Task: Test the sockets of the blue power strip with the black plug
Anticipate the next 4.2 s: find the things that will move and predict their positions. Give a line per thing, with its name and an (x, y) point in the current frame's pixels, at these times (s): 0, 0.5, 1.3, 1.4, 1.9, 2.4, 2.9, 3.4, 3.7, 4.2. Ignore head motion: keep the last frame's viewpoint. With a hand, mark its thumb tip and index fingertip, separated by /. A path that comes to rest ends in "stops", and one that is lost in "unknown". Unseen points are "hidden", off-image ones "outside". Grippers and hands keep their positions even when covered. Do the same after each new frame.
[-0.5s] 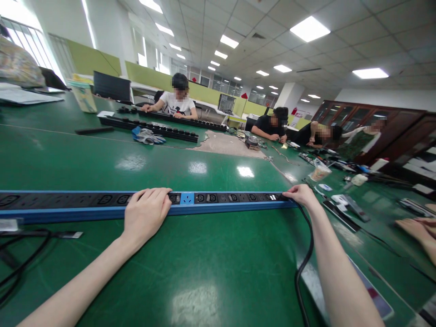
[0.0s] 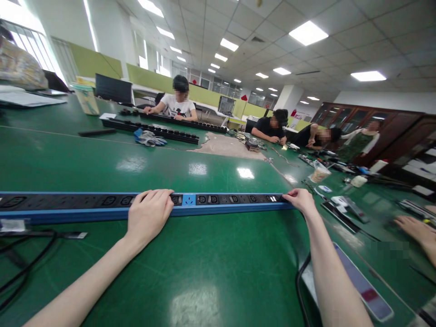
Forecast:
black plug with thick cord: (288, 197) (287, 197) (288, 197) (288, 197) (292, 191) (299, 193) (294, 197) stops
right hand: (285, 195)/(289, 196) (285, 196)/(289, 197) (285, 195)/(291, 198) (284, 195)/(291, 198) (292, 188)/(298, 192) (299, 191)/(306, 193) (292, 195)/(297, 197) stops

